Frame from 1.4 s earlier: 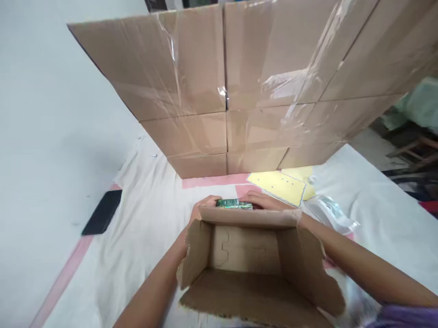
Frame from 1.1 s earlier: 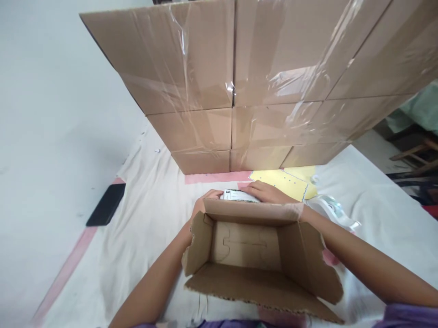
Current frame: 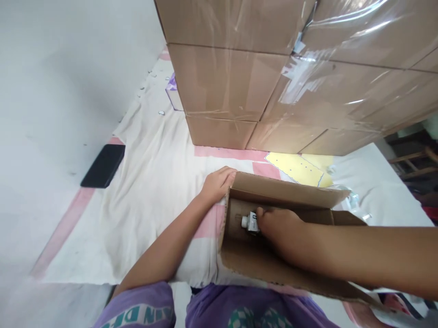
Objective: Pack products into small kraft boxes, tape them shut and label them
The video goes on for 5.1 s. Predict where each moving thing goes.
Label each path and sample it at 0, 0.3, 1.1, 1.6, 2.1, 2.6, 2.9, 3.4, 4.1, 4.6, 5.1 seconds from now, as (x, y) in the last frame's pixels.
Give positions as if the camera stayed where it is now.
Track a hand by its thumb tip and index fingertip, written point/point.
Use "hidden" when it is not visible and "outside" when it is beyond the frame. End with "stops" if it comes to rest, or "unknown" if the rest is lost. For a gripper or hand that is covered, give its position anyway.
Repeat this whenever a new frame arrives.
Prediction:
small kraft cardboard box: (281, 232) (284, 233) (267, 233) (270, 240) (265, 230) (256, 226) (255, 229) (255, 229) (256, 227) stops
small white and green drink carton: (253, 222) (245, 218) (264, 229) (264, 229) hidden hidden hidden hidden hidden hidden hidden
left hand: (237, 175)/(238, 174) (235, 174)/(240, 175) (228, 213)/(236, 185) (234, 217)/(235, 206) (237, 231)/(240, 210) (274, 253)/(292, 218) (272, 252)/(291, 217) (272, 253)/(290, 217) (274, 250)/(292, 215) (273, 246)/(294, 213) (271, 243)/(294, 211)
right hand: (275, 231)/(256, 213) (255, 224)/(245, 215) (330, 245)/(329, 228) (334, 234)/(356, 208) (331, 233)/(348, 203) (343, 237)/(355, 209) (387, 214)/(374, 211) (359, 210)/(370, 218) (368, 212)/(369, 222) (366, 218)/(369, 227) (369, 219)/(375, 230)

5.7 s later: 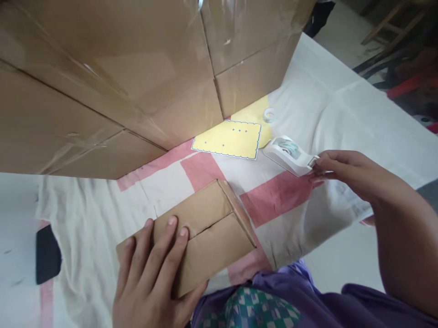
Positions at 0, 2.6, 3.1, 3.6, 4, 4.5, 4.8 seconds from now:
small kraft cardboard box: (192, 239) hidden hidden (202, 217) (190, 235) (194, 239) (195, 239)
strip of clear tape: hidden hidden (328, 184) (213, 238) (200, 214) (198, 202) (201, 199)
right hand: (306, 161)/(312, 173) (310, 171)/(316, 175) (324, 183)/(325, 187) (240, 265)/(210, 218) (200, 220)/(211, 151) (190, 214)/(205, 149) (202, 216)/(207, 150)

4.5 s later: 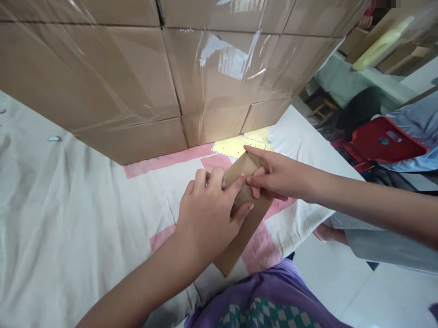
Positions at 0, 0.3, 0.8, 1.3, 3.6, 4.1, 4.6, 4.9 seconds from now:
small kraft cardboard box: (240, 210) (239, 211) (239, 209) (245, 207) (226, 196) (226, 196) (230, 194) (231, 196)
strip of clear tape: (247, 179) (247, 178) (247, 181) (238, 193) stops
small blue-edged white label: hidden hidden hidden hidden hidden (308, 211) (263, 191) (251, 185)
left hand: (247, 201)/(242, 179) (245, 201)/(241, 180) (248, 202)/(241, 181) (251, 204)/(246, 183) (137, 153)/(111, 143) (295, 218)/(302, 172) (227, 222)/(237, 184) (226, 222)/(235, 183)
right hand: (243, 185)/(244, 146) (248, 189)/(245, 147) (251, 185)/(247, 148) (260, 198)/(280, 192) unknown

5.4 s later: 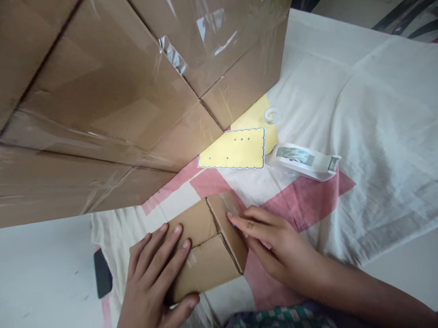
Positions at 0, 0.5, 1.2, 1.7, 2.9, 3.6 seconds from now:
right hand: (248, 231)/(224, 220) (244, 229)/(221, 222) (238, 221)/(226, 216) (236, 224)/(231, 228) (244, 224)/(222, 219) (243, 222)/(223, 218)

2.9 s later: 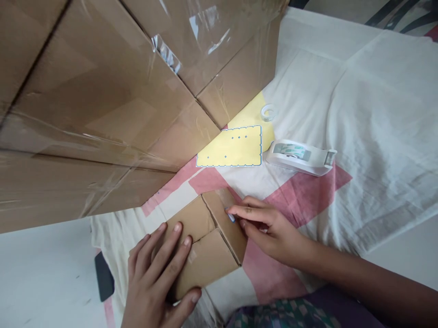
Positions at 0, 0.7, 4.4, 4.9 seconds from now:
small kraft cardboard box: (202, 241) (201, 241) (315, 63) hidden

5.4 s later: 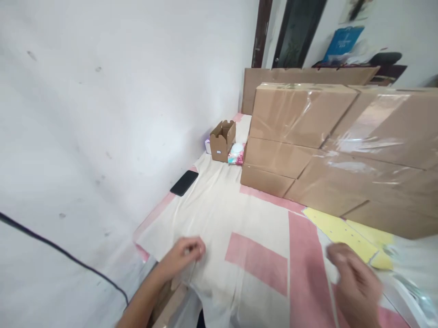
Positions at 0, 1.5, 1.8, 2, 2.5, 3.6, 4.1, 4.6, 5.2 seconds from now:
small kraft cardboard box: (222, 141) (205, 188) (280, 240) (316, 266) (395, 312) (395, 312) (395, 312) (326, 286) (346, 311)
purple tissue pack: (207, 144) hidden hidden hidden (296, 211) (395, 313) (356, 271) outside (336, 269)
right hand: (336, 252)/(329, 262) (206, 222)/(199, 222) (263, 283)/(254, 275) (283, 291)/(276, 286) outside outside/(400, 272) outside outside (335, 287)/(306, 223)

